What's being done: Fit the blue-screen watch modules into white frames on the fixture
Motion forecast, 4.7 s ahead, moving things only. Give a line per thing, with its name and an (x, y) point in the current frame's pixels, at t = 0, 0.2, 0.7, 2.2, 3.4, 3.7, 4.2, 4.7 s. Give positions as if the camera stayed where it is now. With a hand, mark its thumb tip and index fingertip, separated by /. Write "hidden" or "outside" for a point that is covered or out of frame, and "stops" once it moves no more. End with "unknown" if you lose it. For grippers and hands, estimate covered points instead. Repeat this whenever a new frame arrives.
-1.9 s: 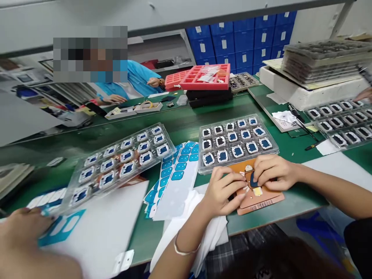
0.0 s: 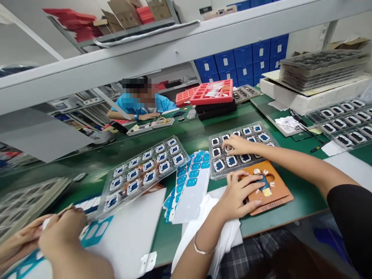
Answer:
white watch frame: (228, 146) (230, 147) (262, 169) (261, 179) (259, 181) (257, 181) (258, 182) (259, 163)
blue screen piece: (263, 184) (263, 185) (262, 184) (261, 180) (259, 182) (256, 181) (259, 182) (259, 163)
left hand: (262, 204)/(264, 186) (263, 205)/(266, 186) (263, 205)/(266, 186) (262, 191)/(255, 175) (262, 193)/(256, 172) (262, 193)/(252, 173) (262, 191)/(254, 175) (254, 182)/(253, 174)
right hand: (227, 154)/(223, 150) (230, 149)/(227, 148) (270, 175)/(268, 174) (267, 186)/(262, 182) (266, 192)/(256, 176) (263, 190)/(254, 175) (263, 177)/(256, 177) (265, 165)/(262, 159)

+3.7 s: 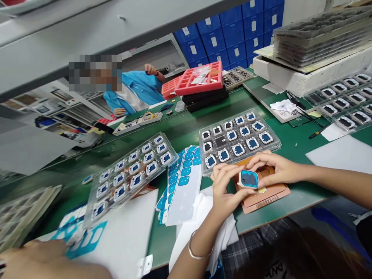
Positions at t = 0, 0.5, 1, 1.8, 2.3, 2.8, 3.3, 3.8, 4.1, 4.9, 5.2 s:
white watch frame: (249, 179) (251, 180) (252, 158) (203, 147) (219, 141) stops
white watch frame: (228, 125) (228, 125) (228, 125) (228, 125) (228, 125) (228, 125) (228, 125) (228, 125) (228, 125) (229, 126) (231, 133)
blue screen piece: (249, 179) (251, 180) (252, 158) (229, 146) (219, 141) stops
blue screen piece: hidden hidden hidden hidden (187, 175) (190, 169) (257, 157) (254, 178) (257, 181) (257, 179) (257, 178)
left hand: (256, 192)/(245, 168) (256, 188)/(247, 171) (248, 179)/(246, 169) (265, 193)/(266, 181) unknown
right hand: (257, 188)/(247, 171) (256, 174)/(249, 172) (259, 159)/(256, 152) (203, 148)/(206, 149) (191, 183)/(186, 176) (191, 178)/(189, 171) (261, 154)/(262, 159) (263, 176)/(259, 185) (262, 175)/(260, 181) (227, 130)/(224, 128) (232, 133)/(230, 131)

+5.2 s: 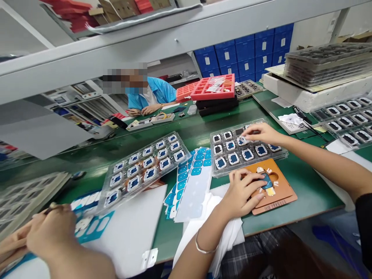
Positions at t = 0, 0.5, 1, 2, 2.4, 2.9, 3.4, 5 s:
white watch frame: (242, 139) (268, 171) (266, 172) (264, 178) (264, 179) (267, 177) (275, 159) (240, 129)
blue screen piece: (266, 181) (266, 184) (266, 183) (264, 179) (264, 179) (267, 177) (275, 159) (240, 129)
left hand: (263, 194)/(266, 185) (262, 193)/(266, 185) (262, 192)/(266, 185) (267, 189)/(258, 173) (266, 189)/(258, 174) (270, 199)/(262, 165) (262, 190)/(261, 172) (272, 202)/(268, 185)
right hand: (244, 139)/(241, 137) (276, 178)/(274, 176) (275, 179)/(268, 173) (270, 186)/(266, 181) (269, 187)/(267, 182) (270, 188)/(266, 170) (284, 161)/(265, 155) (240, 135)/(237, 123)

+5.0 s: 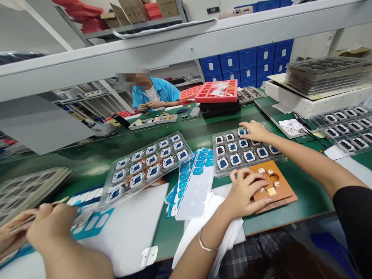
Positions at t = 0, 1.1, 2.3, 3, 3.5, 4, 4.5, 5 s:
white watch frame: (220, 150) (220, 150) (220, 150) (220, 150) (221, 149) (264, 167) (269, 171) (266, 178)
left hand: (273, 201)/(269, 185) (274, 201)/(271, 186) (265, 194)/(266, 185) (270, 199)/(268, 187) (268, 201)/(268, 186) (267, 199)/(267, 186) (266, 199)/(266, 185) (265, 189)/(258, 173)
right hand: (242, 137)/(239, 126) (202, 172)/(206, 163) (278, 182)/(270, 188) (238, 156)/(231, 154) (222, 152)/(215, 148) (269, 165)/(263, 164) (276, 177)/(272, 172) (271, 184)/(267, 179)

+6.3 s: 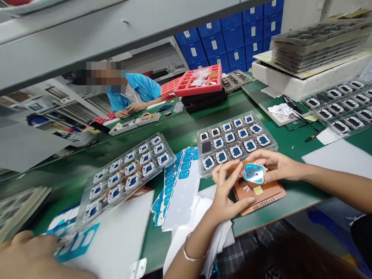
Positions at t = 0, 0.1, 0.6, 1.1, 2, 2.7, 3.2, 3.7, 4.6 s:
white watch frame: (254, 173) (255, 170) (255, 178) (263, 148) hidden hidden hidden (210, 150) (210, 150)
blue screen piece: (254, 173) (255, 170) (255, 178) (263, 148) hidden hidden hidden (210, 150) (210, 150)
blue screen piece: hidden hidden hidden hidden hidden (188, 154) (203, 158) (251, 175) (255, 180)
left hand: (254, 199)/(244, 163) (254, 201)/(244, 164) (254, 197)/(252, 172) (259, 197)/(261, 183) (262, 201)/(260, 183) (262, 202)/(260, 183) (257, 202)/(260, 183) (244, 192)/(248, 185) (251, 196)/(255, 182)
right hand: (262, 182)/(245, 163) (265, 175)/(246, 163) (263, 188)/(247, 170) (268, 148)/(254, 143) (195, 158)/(195, 153) (199, 160)/(196, 155) (202, 159)/(202, 156) (260, 171)/(259, 178) (259, 174)/(259, 177)

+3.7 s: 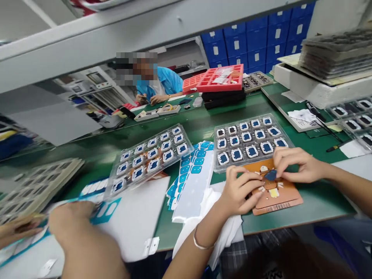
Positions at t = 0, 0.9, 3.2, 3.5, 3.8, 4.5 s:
white watch frame: (232, 129) (232, 129) (281, 161) (281, 167) (279, 169) (275, 168)
left hand: (260, 192)/(264, 186) (266, 197)/(270, 184) (275, 246)/(277, 228) (244, 254)/(247, 242) (239, 253)/(220, 228) (248, 258)/(225, 216)
right hand: (280, 174)/(279, 181) (279, 177)/(278, 180) (291, 173)/(289, 161) (292, 192)/(292, 181) (289, 192)/(292, 187) (300, 227)/(288, 215)

